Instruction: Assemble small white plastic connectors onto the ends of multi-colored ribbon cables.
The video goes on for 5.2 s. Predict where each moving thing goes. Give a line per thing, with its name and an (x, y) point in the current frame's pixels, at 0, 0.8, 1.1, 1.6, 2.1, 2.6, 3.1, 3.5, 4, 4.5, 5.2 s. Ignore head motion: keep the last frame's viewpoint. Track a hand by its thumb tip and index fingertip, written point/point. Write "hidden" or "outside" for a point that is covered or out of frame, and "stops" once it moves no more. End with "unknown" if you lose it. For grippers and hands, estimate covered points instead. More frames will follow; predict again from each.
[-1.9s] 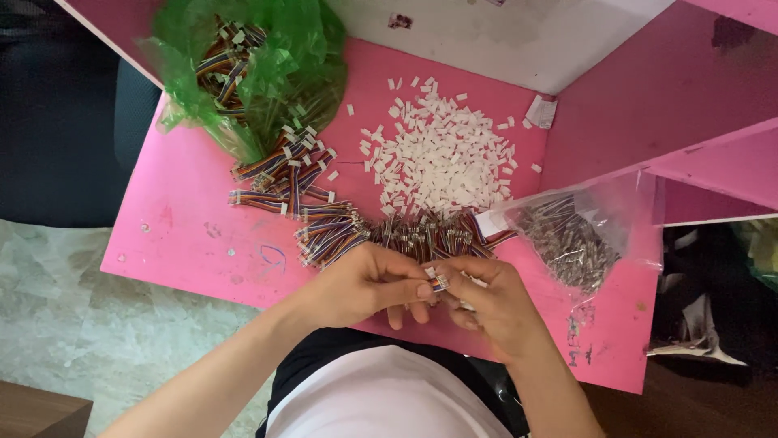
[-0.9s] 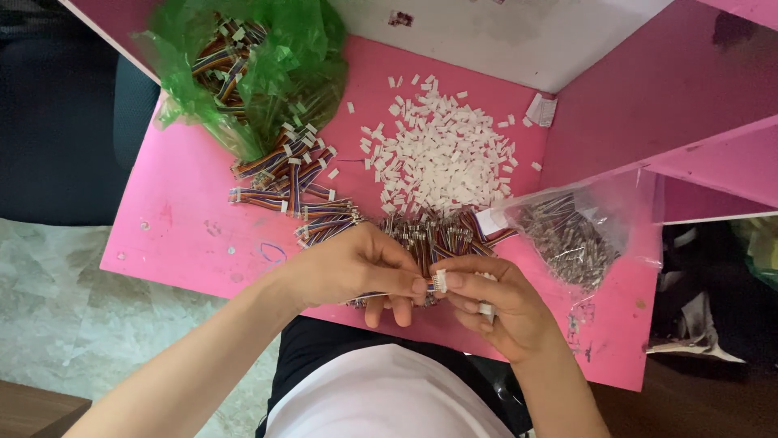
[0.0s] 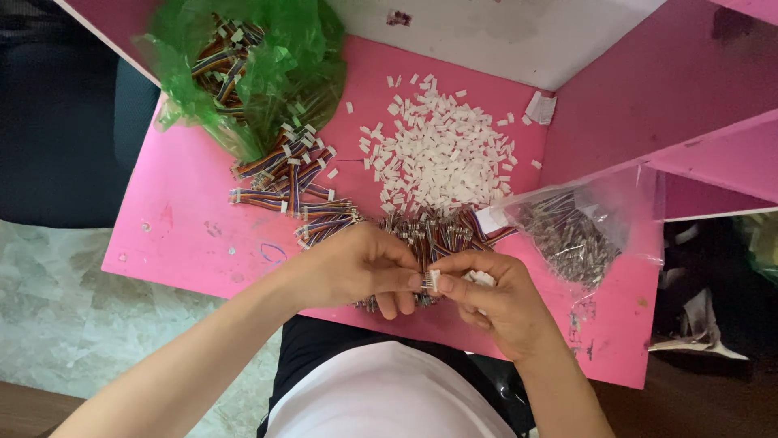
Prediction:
multi-colored ribbon cable: (391, 290) (393, 287) (396, 281) (392, 292) (402, 271) (400, 262) (400, 257) (399, 260) (302, 181) hidden hidden
small white plastic connector: (434, 281) (430, 284) (426, 271) (423, 272) (425, 266) (422, 264) (416, 256) (420, 262) (339, 177) hidden hidden
handful of white plastic connectors: (480, 282) (475, 282) (467, 282) (466, 282) (463, 278) (461, 272) (454, 273) (457, 276) (487, 268) (519, 276) hidden
left hand: (417, 282)/(416, 293) (416, 288)/(413, 295) (411, 279)/(408, 288) (409, 279)/(405, 296) (403, 277)/(386, 277) (405, 268)/(392, 269) (401, 263)/(396, 264) (403, 266)/(396, 263) (332, 182)/(333, 178) (441, 260)/(446, 250) (464, 239)/(459, 226)
right hand: (445, 283)/(438, 273) (441, 286)/(434, 276) (429, 277)/(429, 269) (431, 275)/(425, 267) (426, 271)/(424, 263) (430, 265)/(425, 260) (422, 262)/(417, 257) (427, 266)/(421, 259) (488, 234)/(474, 239) (507, 241)/(494, 254) (470, 275)/(475, 288)

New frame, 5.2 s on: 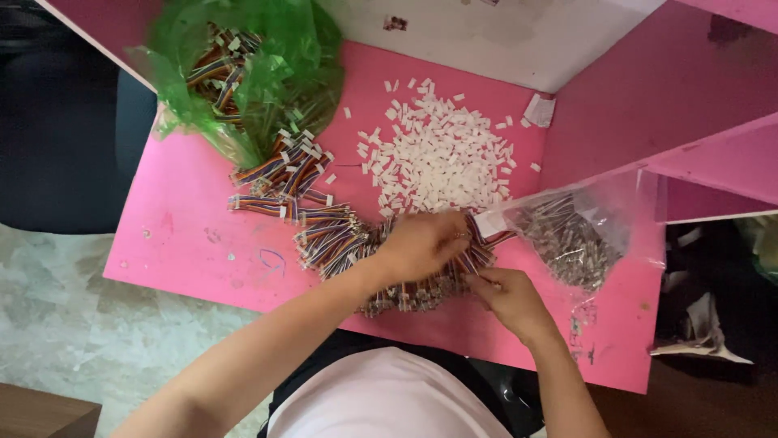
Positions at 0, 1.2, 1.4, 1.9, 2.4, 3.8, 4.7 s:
multi-colored ribbon cable: (467, 258) (463, 268) (445, 270) (426, 277) (406, 270) (402, 276) (409, 288)
handful of white plastic connectors: hidden (500, 272) (496, 296) (479, 294) (472, 310) (481, 317) (461, 296)
left hand: (463, 245)/(458, 232) (451, 277)/(457, 289) (449, 270)/(455, 280) (437, 272)/(448, 284) (416, 243)/(431, 246) (415, 240)/(435, 251) (428, 295)/(437, 303)
right hand: (470, 281)/(475, 294) (464, 251)/(456, 245) (480, 250)/(458, 248) (482, 262)/(442, 241) (454, 268)/(430, 267) (458, 288)/(438, 274) (454, 259)/(443, 251)

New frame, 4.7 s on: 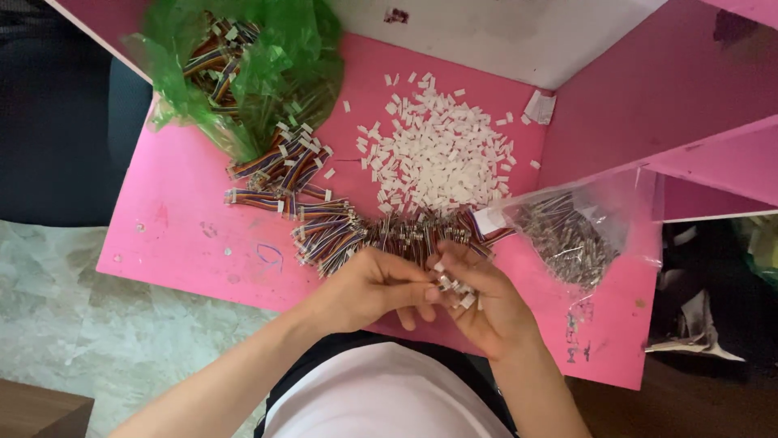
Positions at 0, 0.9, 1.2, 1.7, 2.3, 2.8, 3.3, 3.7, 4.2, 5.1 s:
multi-colored ribbon cable: (411, 285) (398, 292) (389, 297) (386, 296) (390, 294) (390, 291) (392, 287) (399, 284) (401, 287) (403, 272)
small white plastic connector: (439, 268) (434, 289) (436, 288) (439, 284) (436, 285) (432, 288) (426, 283) (436, 275) (437, 281) (434, 270)
handful of white plastic connectors: (462, 293) (483, 295) (483, 311) (483, 310) (484, 300) (479, 291) (468, 289) (480, 290) (480, 294) (472, 279)
left hand: (430, 293)/(438, 300) (423, 301)/(426, 311) (421, 295)/(421, 309) (420, 292)/(417, 309) (420, 291)/(417, 297) (417, 293)/(417, 301) (413, 281)/(407, 297) (415, 266)/(413, 288) (417, 271)/(418, 290) (413, 271)/(410, 282)
right hand: (455, 256)/(443, 248) (447, 291)/(432, 285) (451, 287)/(430, 278) (457, 284)/(439, 276) (454, 282)/(442, 274) (450, 288)/(435, 279) (428, 287)/(425, 280) (451, 277)/(443, 264) (452, 280)/(443, 272) (442, 272)/(436, 264)

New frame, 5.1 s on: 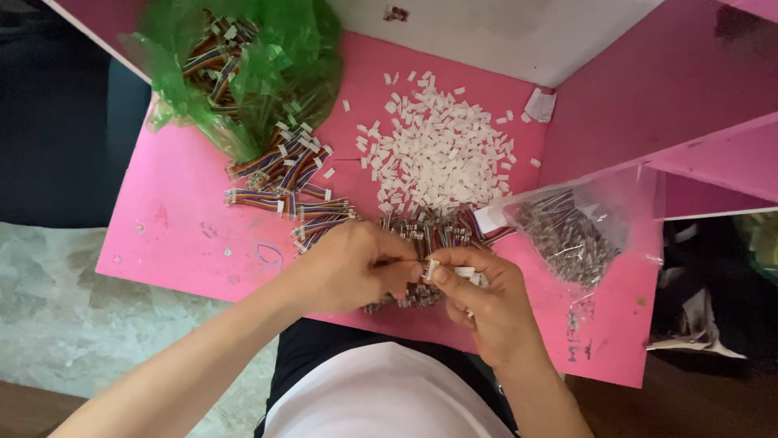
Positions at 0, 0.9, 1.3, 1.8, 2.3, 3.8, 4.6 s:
multi-colored ribbon cable: (401, 273) (406, 260) (400, 258) (399, 259) (397, 253) (413, 269) (399, 265)
small white plastic connector: (432, 270) (438, 256) (438, 256) (437, 259) (432, 259) (443, 263) (425, 269)
handful of white plastic connectors: (470, 279) (473, 298) (473, 297) (474, 298) (469, 292) (483, 294) (467, 278)
left hand: (411, 272)/(407, 282) (412, 262)/(417, 252) (408, 260)/(410, 252) (410, 258)/(410, 252) (407, 256)/(408, 250) (415, 262)/(413, 250) (412, 266)/(404, 266)
right hand: (440, 273)/(434, 265) (450, 257)/(442, 252) (450, 256)/(442, 251) (449, 258)/(438, 251) (442, 261)/(432, 251) (452, 264)/(440, 251) (434, 271)/(430, 263)

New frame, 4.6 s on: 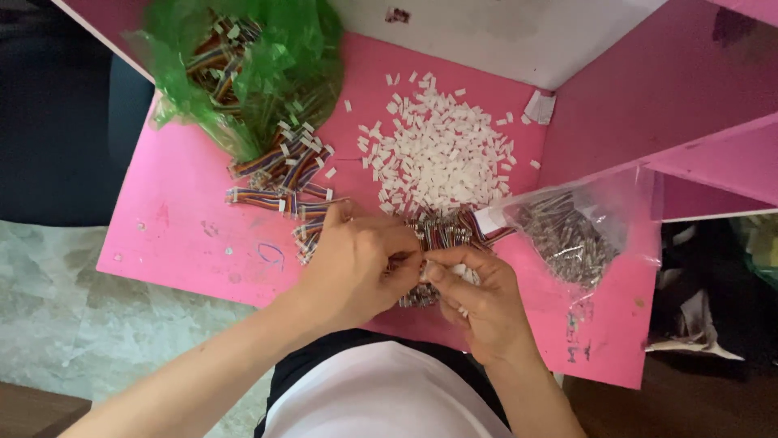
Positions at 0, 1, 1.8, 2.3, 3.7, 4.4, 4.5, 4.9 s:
multi-colored ribbon cable: (401, 265) (402, 268) (416, 267) (418, 267) (414, 262) (283, 158) hidden hidden
left hand: (414, 266)/(406, 266) (409, 273)/(404, 267) (404, 276)/(411, 256) (416, 275)/(407, 272) (411, 265)/(407, 257) (325, 185)/(309, 149) (359, 236)/(361, 229) (411, 282)/(395, 281)
right hand: (436, 272)/(432, 263) (440, 269)/(431, 260) (444, 269)/(436, 257) (438, 274)/(434, 262) (441, 266)/(436, 252) (485, 246)/(477, 262) (461, 267)/(460, 278) (421, 295)/(432, 295)

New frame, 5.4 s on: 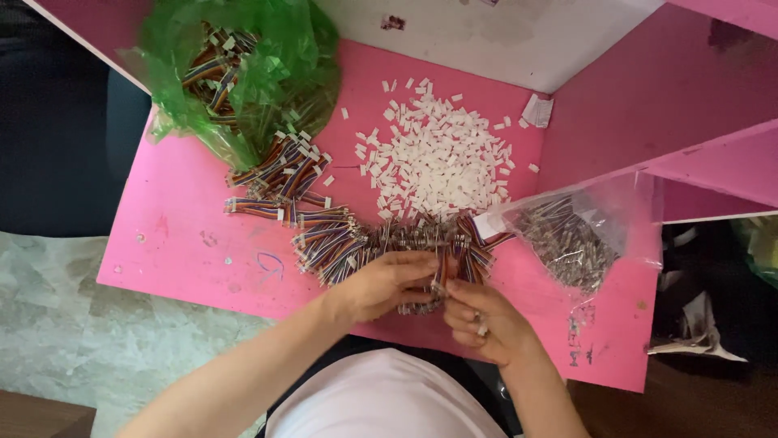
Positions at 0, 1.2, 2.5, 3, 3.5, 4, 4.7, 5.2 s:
multi-colored ribbon cable: (440, 270) (428, 261) (399, 293) (399, 310) (385, 310) stops
handful of white plastic connectors: (480, 324) (460, 303) (468, 291) (468, 311) (473, 318) (474, 318) (477, 317) (481, 324)
left hand: (431, 264)/(448, 263) (432, 271)/(444, 272) (419, 271)/(429, 281) (424, 303)/(433, 315) (418, 304)/(422, 319) (415, 298)/(421, 310) stops
right hand: (455, 285)/(455, 294) (429, 301)/(425, 304) (470, 257)/(436, 249) (449, 298)/(430, 276) (457, 294)/(442, 288) (456, 291)/(440, 284) (451, 291)/(438, 281) (452, 296)/(439, 288)

